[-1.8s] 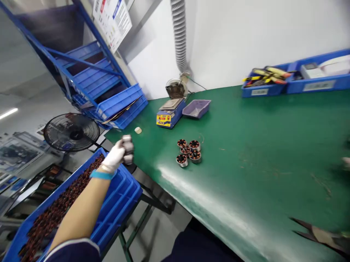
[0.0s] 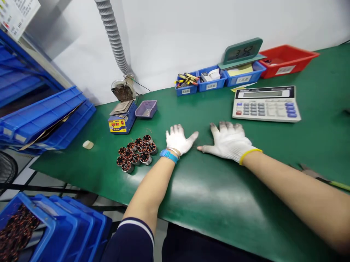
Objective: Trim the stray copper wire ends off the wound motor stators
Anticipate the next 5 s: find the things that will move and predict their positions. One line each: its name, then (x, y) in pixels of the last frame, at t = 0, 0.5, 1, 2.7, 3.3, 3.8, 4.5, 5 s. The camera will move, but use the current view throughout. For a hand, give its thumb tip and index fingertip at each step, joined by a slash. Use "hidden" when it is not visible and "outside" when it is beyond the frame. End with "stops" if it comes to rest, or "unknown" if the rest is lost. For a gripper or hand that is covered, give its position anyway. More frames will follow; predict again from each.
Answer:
copper-wound motor stator: hidden hidden hidden (215, 158) (219, 164) stops
pile of copper wire clippings: hidden (200, 138) (203, 124) stops
left hand: (229, 130)/(213, 122) (243, 155)/(216, 128) (236, 141)/(213, 120) (251, 165)/(235, 137) (252, 173)/(244, 140) stops
right hand: (229, 143)/(243, 122) (237, 162)/(245, 137) (271, 129)/(308, 125) (257, 156)/(260, 159) (271, 158)/(280, 167) (254, 161)/(263, 171) (255, 158)/(252, 159) (255, 175)/(253, 152)

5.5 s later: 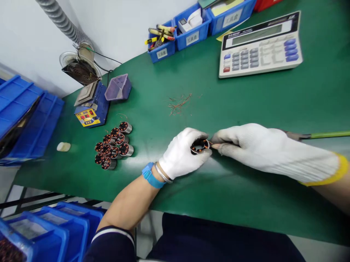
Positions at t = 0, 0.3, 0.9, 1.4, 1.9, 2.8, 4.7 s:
left hand: (240, 148)/(240, 138) (240, 148)/(240, 142) (238, 145)/(237, 144) (239, 145)/(236, 141) (241, 146)/(237, 141) (239, 144)/(236, 138) (237, 141)/(232, 143)
right hand: (245, 142)/(248, 145) (253, 142)/(251, 144) (241, 137)/(241, 132) (237, 146)/(248, 148) unknown

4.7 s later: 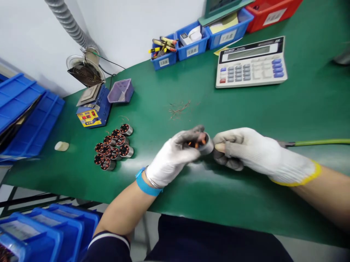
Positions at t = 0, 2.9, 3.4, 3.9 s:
copper-wound motor stator: (201, 144) (184, 141) (183, 141) (191, 148)
green-handled cutting pliers: (295, 144) (220, 160) (217, 158) (219, 160)
left hand: (234, 143)/(230, 146) (221, 138)/(218, 143) (224, 140)/(221, 143) (230, 146)/(225, 142)
right hand: (239, 146)/(250, 154) (253, 169)/(230, 149) (244, 165)/(232, 156) (248, 169)/(241, 162)

